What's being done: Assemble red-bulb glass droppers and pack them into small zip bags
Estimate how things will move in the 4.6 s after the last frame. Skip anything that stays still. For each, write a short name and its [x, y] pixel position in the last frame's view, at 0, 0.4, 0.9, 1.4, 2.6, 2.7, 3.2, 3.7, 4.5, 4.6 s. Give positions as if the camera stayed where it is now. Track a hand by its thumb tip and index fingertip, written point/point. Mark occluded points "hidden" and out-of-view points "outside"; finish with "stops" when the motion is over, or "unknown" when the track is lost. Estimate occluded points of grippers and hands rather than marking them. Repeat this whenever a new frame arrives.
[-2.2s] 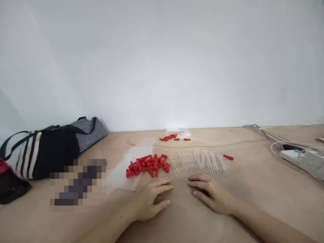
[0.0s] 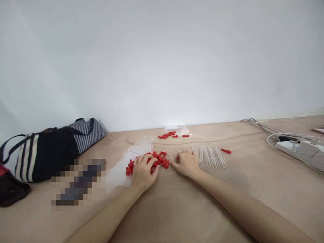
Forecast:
clear glass dropper tube: [172, 159] [174, 159] [184, 156] [191, 166] [186, 174] stops
left hand: [157, 165]/[158, 163] [155, 163]/[155, 161] [160, 169]/[163, 167] [175, 175]/[177, 177] [177, 173]/[179, 174] [177, 174]/[179, 174] [178, 174]/[180, 174] [178, 175]/[180, 175] stops
right hand: [171, 160]/[178, 162] [176, 160]/[179, 164] [185, 158]/[186, 162] [194, 169]/[193, 172] [189, 176]/[186, 178] [190, 175]/[186, 178] [191, 174]/[187, 178] [190, 175]/[186, 178] [187, 175]/[184, 181] [187, 175]/[184, 180]

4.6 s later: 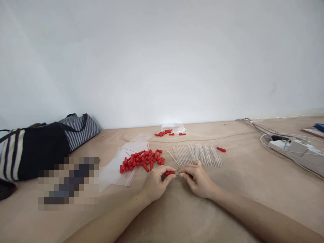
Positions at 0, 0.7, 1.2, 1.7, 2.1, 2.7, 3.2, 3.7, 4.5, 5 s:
red rubber bulb: [169, 173] [168, 172] [217, 144] [211, 146] [207, 145] [215, 148] stops
clear glass dropper tube: [182, 174] [182, 173] [224, 152] [217, 154] [212, 154] [220, 158] stops
red rubber bulb: [221, 149] [221, 149] [221, 149] [221, 149] [222, 149] [224, 148] [217, 145] [202, 161] [205, 167] [188, 172]
left hand: [174, 176]/[175, 172] [174, 173]/[173, 172] [170, 173]/[167, 161] [170, 174]/[169, 166] [170, 174]/[170, 166] [169, 175]/[170, 171] [168, 171]/[169, 172] [180, 157]/[179, 158] [187, 147]/[183, 148] [164, 175]/[169, 174]
right hand: [182, 174]/[179, 179] [182, 175]/[178, 176] [221, 152]/[221, 156] [216, 155]/[215, 161] [212, 153]/[210, 157] [222, 149]/[221, 150] [215, 147]/[213, 147] [197, 161]/[198, 162] [198, 168]/[198, 170] [182, 174]/[180, 174]

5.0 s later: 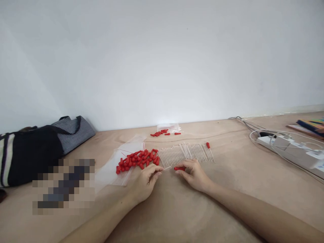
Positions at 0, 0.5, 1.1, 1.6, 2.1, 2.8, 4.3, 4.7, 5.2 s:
red rubber bulb: [179, 168] [178, 171] [180, 173] [181, 173] [182, 173] [181, 171] [194, 141] [213, 143] [211, 145]
clear glass dropper tube: [164, 170] [165, 174] [167, 175] [167, 175] [168, 175] [169, 177] [191, 155] [218, 154] [215, 154]
left hand: [159, 174]/[164, 173] [164, 175]/[167, 177] [169, 175]/[173, 178] [170, 175]/[172, 180] [172, 175]/[173, 182] [171, 174]/[173, 181] [168, 173]/[167, 170] [169, 176]/[169, 176] [168, 176]/[169, 178]
right hand: [177, 171]/[175, 172] [176, 175]/[175, 176] [176, 176]/[176, 176] [176, 176]/[175, 177] [174, 177]/[176, 175] [176, 177]/[174, 169] [192, 148]/[188, 145] [213, 147]/[214, 149] [212, 147]/[211, 147]

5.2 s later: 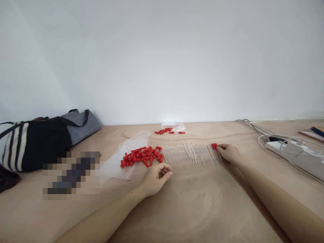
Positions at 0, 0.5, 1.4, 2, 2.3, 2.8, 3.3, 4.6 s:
red rubber bulb: hidden [150, 157] [170, 178] [168, 174] [168, 171] [166, 167] [167, 168] [166, 172]
clear glass dropper tube: hidden hidden hidden [185, 148] [195, 157] [179, 168] [179, 170] [179, 173]
left hand: [172, 173]/[172, 175] [156, 156]/[153, 157] [169, 180]/[168, 178] [170, 175]/[168, 178] [169, 173]/[169, 173] [168, 170]/[172, 169] [169, 170]/[172, 170] [171, 174]/[174, 173]
right hand: [217, 148]/[215, 147] [216, 148]/[214, 147] [192, 151]/[197, 155] [189, 152]/[195, 158] [196, 158]/[202, 163] [184, 171]/[181, 173] [181, 173]/[177, 175] [178, 173]/[175, 178]

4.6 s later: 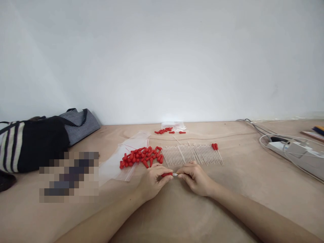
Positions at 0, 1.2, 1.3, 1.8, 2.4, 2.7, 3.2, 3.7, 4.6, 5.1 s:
red rubber bulb: [167, 175] [222, 147] [222, 147] [225, 149] stops
clear glass dropper tube: [180, 175] [228, 154] [227, 155] [229, 159] stops
clear glass dropper tube: [177, 141] [177, 141] [177, 141] [177, 141] [178, 137] [191, 154] [187, 176] [186, 175] [186, 178] [186, 180]
left hand: [172, 176]/[175, 175] [156, 164]/[156, 160] [157, 164]/[158, 161] [164, 162]/[162, 160] [160, 160]/[160, 161] [169, 178]/[172, 179] [171, 174]/[173, 175] [173, 175]/[174, 174] [176, 179]/[177, 179] [176, 181]/[177, 181]
right hand: [180, 175]/[175, 179] [223, 152]/[224, 157] [223, 154]/[223, 157] [188, 142]/[188, 143] [179, 137]/[180, 137] [193, 156]/[187, 153] [189, 175]/[186, 177] [189, 175]/[184, 177] [190, 178]/[183, 180] [185, 178]/[180, 182]

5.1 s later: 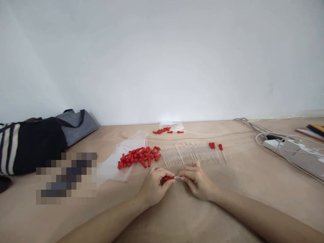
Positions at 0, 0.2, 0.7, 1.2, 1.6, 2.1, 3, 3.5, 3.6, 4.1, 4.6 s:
red rubber bulb: [169, 178] [169, 176] [169, 175] [203, 137] [217, 143] stops
clear glass dropper tube: [182, 178] [182, 176] [182, 175] [211, 144] [222, 151] [220, 152] [223, 154] stops
red rubber bulb: hidden hidden hidden hidden hidden hidden [156, 163] [157, 167] [157, 167] [158, 167] [165, 168]
clear glass dropper tube: [164, 160] [164, 160] [164, 160] [164, 160] [164, 160] [164, 160] [164, 160] [166, 165] [172, 171] [175, 174] [178, 169]
left hand: [174, 180]/[175, 180] [173, 179]/[174, 177] [172, 176]/[173, 176] [160, 168]/[158, 158] [156, 164]/[156, 164] [156, 164]/[156, 165] [156, 164]/[155, 165] [154, 167]/[154, 168] [154, 167]/[154, 168] [159, 167]/[161, 169] [167, 170]/[170, 167]
right hand: [182, 177]/[178, 180] [182, 176]/[177, 179] [182, 175]/[177, 177] [211, 146]/[208, 147] [218, 148]/[218, 150] [218, 149]/[216, 147] [166, 167]/[171, 169] [177, 171]/[179, 177] [184, 174]/[186, 180] [177, 174]/[179, 175] [182, 171]/[175, 170]

